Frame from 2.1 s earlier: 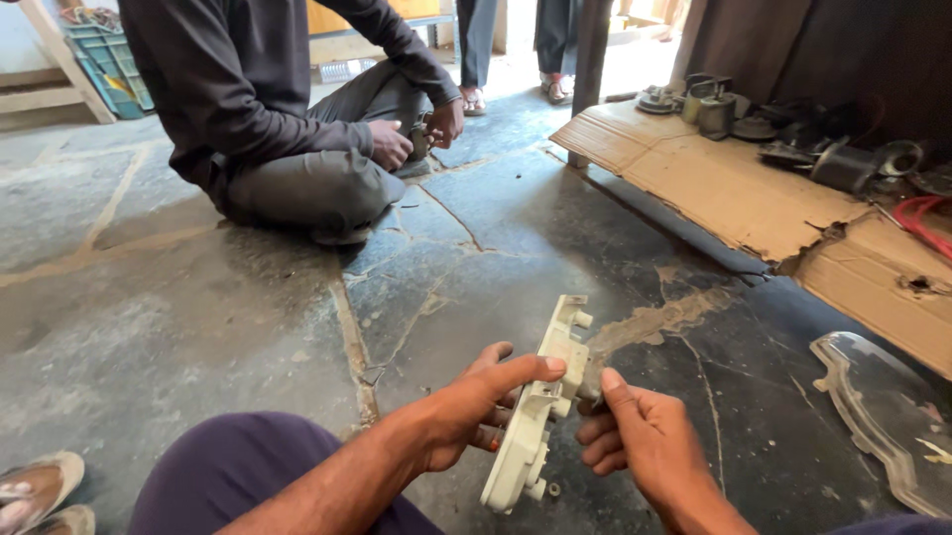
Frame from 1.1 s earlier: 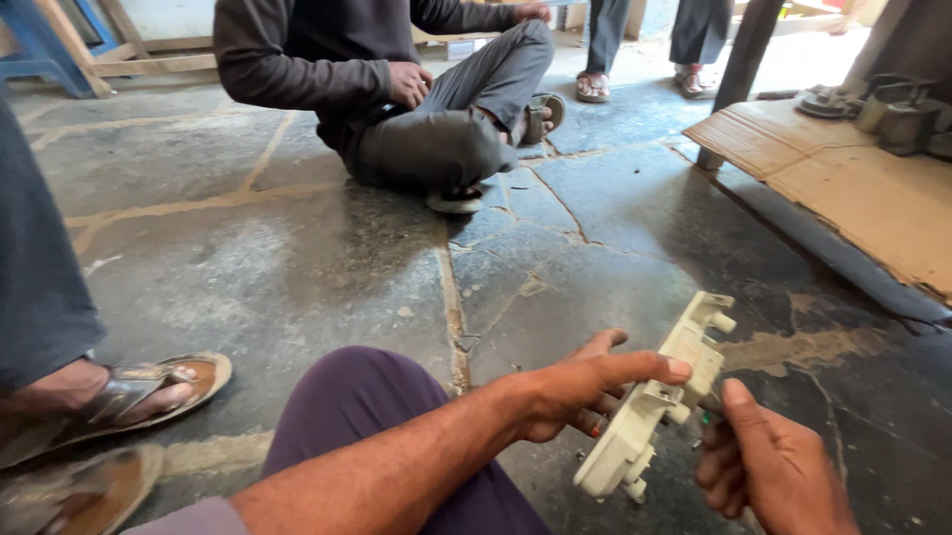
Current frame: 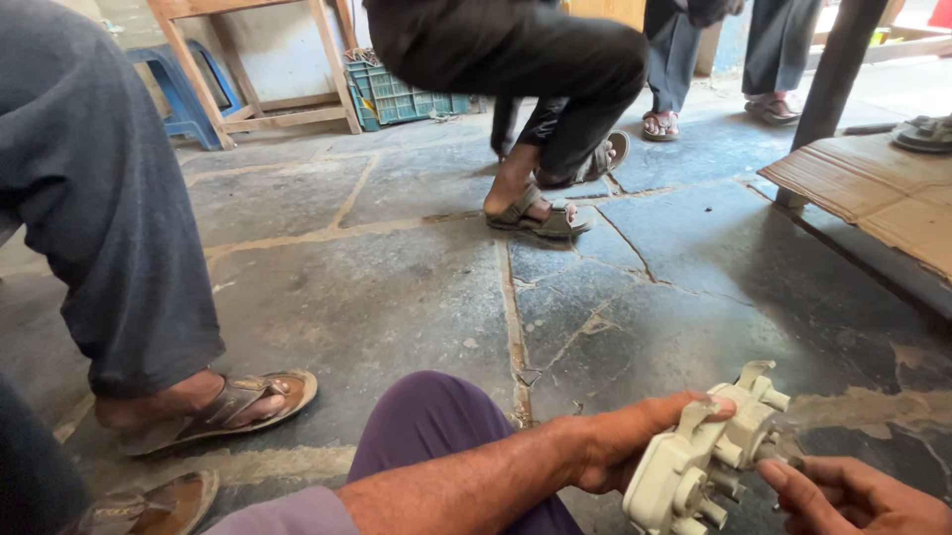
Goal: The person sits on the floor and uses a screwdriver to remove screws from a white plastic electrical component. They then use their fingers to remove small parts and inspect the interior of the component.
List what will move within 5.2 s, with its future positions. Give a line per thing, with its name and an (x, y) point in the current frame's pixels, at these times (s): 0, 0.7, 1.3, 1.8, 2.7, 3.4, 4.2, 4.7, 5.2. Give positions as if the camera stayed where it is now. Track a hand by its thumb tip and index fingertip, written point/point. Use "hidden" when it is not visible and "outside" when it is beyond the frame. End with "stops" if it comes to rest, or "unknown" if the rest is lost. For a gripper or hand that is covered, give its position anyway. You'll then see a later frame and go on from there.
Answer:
white plastic instrument cluster housing: (708, 450) (735, 446) (721, 445) (714, 446) (720, 455) (733, 453) (736, 453) (744, 424) (716, 385)
left hand: (722, 402)/(739, 455) (736, 448)/(685, 407) (722, 410)/(745, 445) (714, 387)/(748, 438) (732, 405)/(750, 459) (745, 434)/(679, 394) (753, 413)/(700, 405) (748, 410)/(682, 363) (710, 347)/(677, 357)
right hand: (778, 461)/(800, 464) (796, 439)/(767, 435) (823, 447)/(799, 464) (819, 446)/(804, 424) (807, 469)/(813, 458) (819, 448)/(799, 484) (821, 439)/(800, 483) (832, 414)/(824, 474) (859, 337)/(865, 327)

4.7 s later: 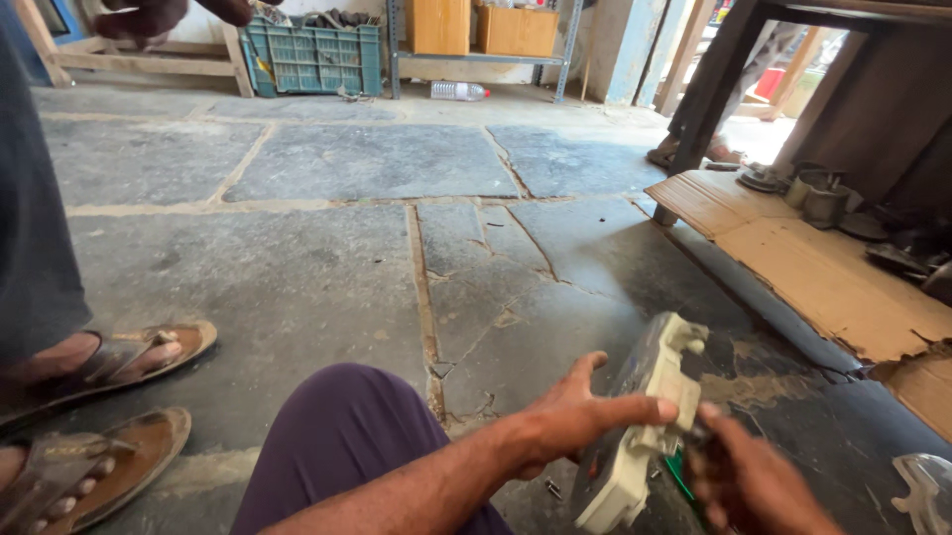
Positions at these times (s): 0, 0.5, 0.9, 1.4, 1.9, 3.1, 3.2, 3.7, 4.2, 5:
white plastic instrument cluster housing: (646, 422) (627, 386) (634, 436) (623, 441) (623, 447) (620, 437) (620, 435) (617, 438) (619, 437) (628, 437)
left hand: (659, 411)/(595, 365) (629, 351)/(591, 359) (650, 399)/(620, 403) (637, 397)/(640, 459) (647, 404)/(638, 429) (638, 388)/(650, 438) (633, 384)/(648, 439) (629, 382)/(651, 435) (634, 386)/(650, 442) (652, 395)/(653, 432)
right hand: (712, 410)/(703, 463) (740, 344)/(743, 335) (695, 456)/(703, 436) (683, 467)/(696, 447) (709, 433)/(695, 493) (708, 444)/(692, 421) (709, 441)/(696, 421) (693, 458)/(694, 425) (691, 450)/(694, 429) (686, 451)/(693, 430)

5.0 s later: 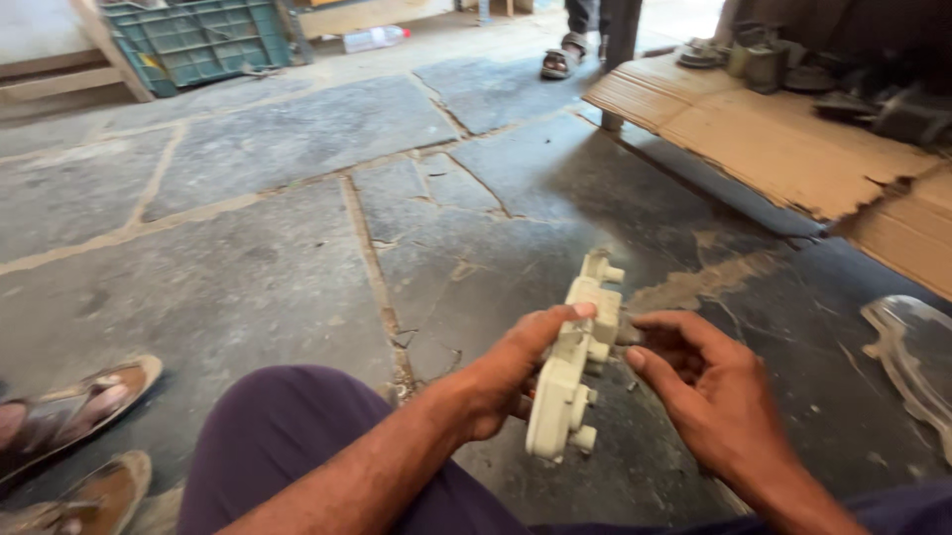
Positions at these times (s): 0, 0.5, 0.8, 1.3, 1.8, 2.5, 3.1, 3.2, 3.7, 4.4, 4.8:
left hand: (582, 308)/(600, 343) (585, 308)/(586, 324) (592, 313)/(574, 324) (592, 315)/(557, 310) (597, 317)/(557, 306) (596, 306)/(590, 319) (590, 292)/(618, 340) (588, 295)/(615, 338) (585, 296)/(617, 344) (592, 300)/(613, 341) (608, 310)/(604, 324)
right hand: (632, 354)/(638, 332) (644, 362)/(652, 322) (648, 362)/(652, 322) (651, 363)/(652, 326) (669, 335)/(649, 366) (658, 342)/(646, 331) (654, 359)/(655, 317) (659, 348)/(664, 309) (655, 363)/(654, 320) (658, 364)/(654, 327) (686, 332)/(661, 389)

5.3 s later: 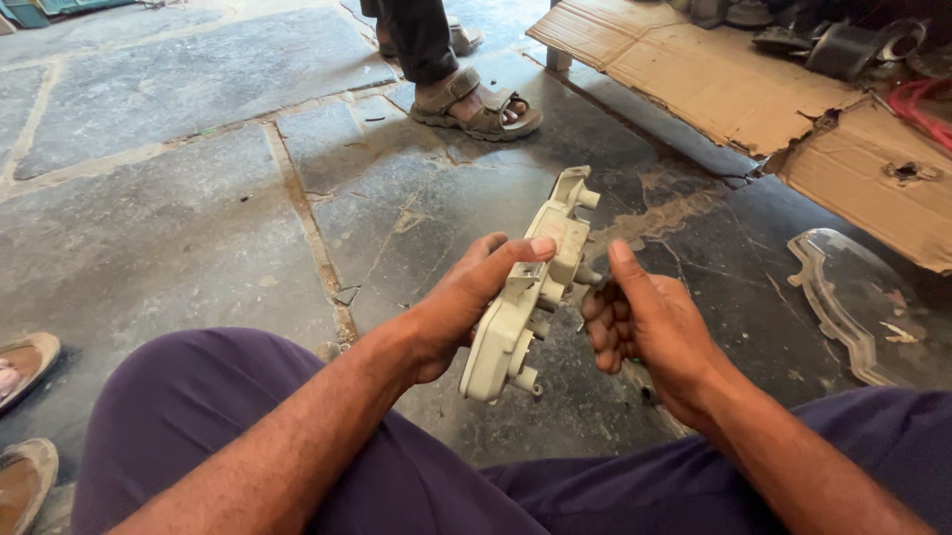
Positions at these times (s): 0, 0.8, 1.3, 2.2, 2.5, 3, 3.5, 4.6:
left hand: (535, 248)/(519, 252) (524, 238)/(549, 275) (532, 245)/(512, 250) (541, 253)/(499, 248) (543, 255)/(500, 251) (536, 241)/(544, 275) (531, 238)/(539, 266) (539, 258)/(499, 246)
right hand: (625, 249)/(595, 320) (587, 297)/(590, 255) (592, 296)/(590, 261) (621, 257)/(603, 324) (622, 250)/(605, 335) (600, 266)/(585, 274) (588, 297)/(591, 262) (613, 254)/(608, 330)

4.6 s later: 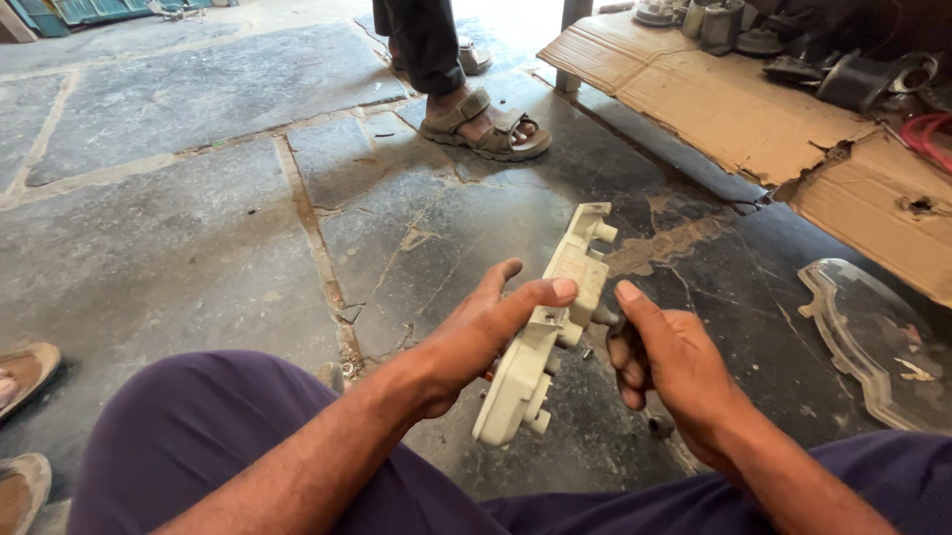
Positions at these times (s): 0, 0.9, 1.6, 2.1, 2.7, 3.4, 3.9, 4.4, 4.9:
white plastic instrument cluster housing: (544, 325) (537, 323) (544, 327) (529, 318) (544, 326) (538, 325) (522, 319) (543, 331) (528, 325)
left hand: (558, 292)/(513, 273) (550, 286)/(511, 277) (550, 290)/(524, 288) (530, 259)/(567, 314) (558, 294)/(520, 278) (552, 293)/(504, 272) (520, 268)/(550, 324) (544, 301)/(499, 289) (533, 281)/(556, 312)
right hand: (629, 287)/(623, 363) (622, 308)/(636, 368) (620, 294)/(605, 347) (595, 328)/(615, 292) (617, 299)/(613, 363) (608, 306)/(623, 371) (575, 324)/(598, 327) (610, 310)/(596, 372) (588, 333)/(617, 358)

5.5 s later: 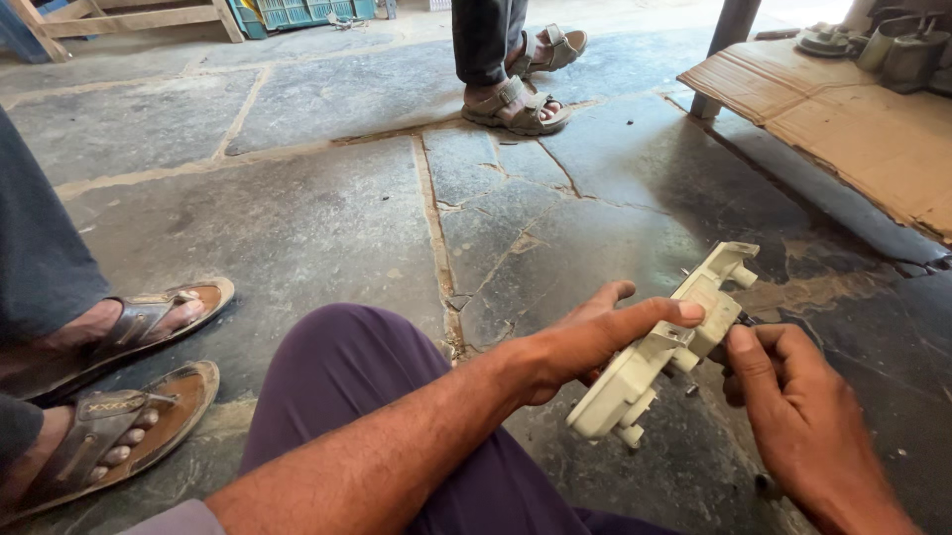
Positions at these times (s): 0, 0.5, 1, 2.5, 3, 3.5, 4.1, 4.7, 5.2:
white plastic instrument cluster housing: (665, 342) (663, 343) (679, 350) (663, 341) (669, 345) (676, 344) (655, 338) (684, 351) (673, 352)
left hand: (680, 313)/(623, 300) (678, 308)/(640, 313) (688, 324)/(640, 302) (684, 297)/(680, 322) (678, 309)/(638, 309) (687, 319)/(636, 299) (678, 300)/(653, 316) (700, 339)/(637, 289) (680, 322)/(639, 307)
right hand: (741, 333)/(738, 363) (718, 363)/(745, 367) (781, 338)/(719, 378) (738, 357)/(744, 400) (737, 350)/(747, 365) (759, 342)/(738, 401) (712, 366)/(735, 352) (762, 331)/(726, 393) (747, 345)/(739, 372)

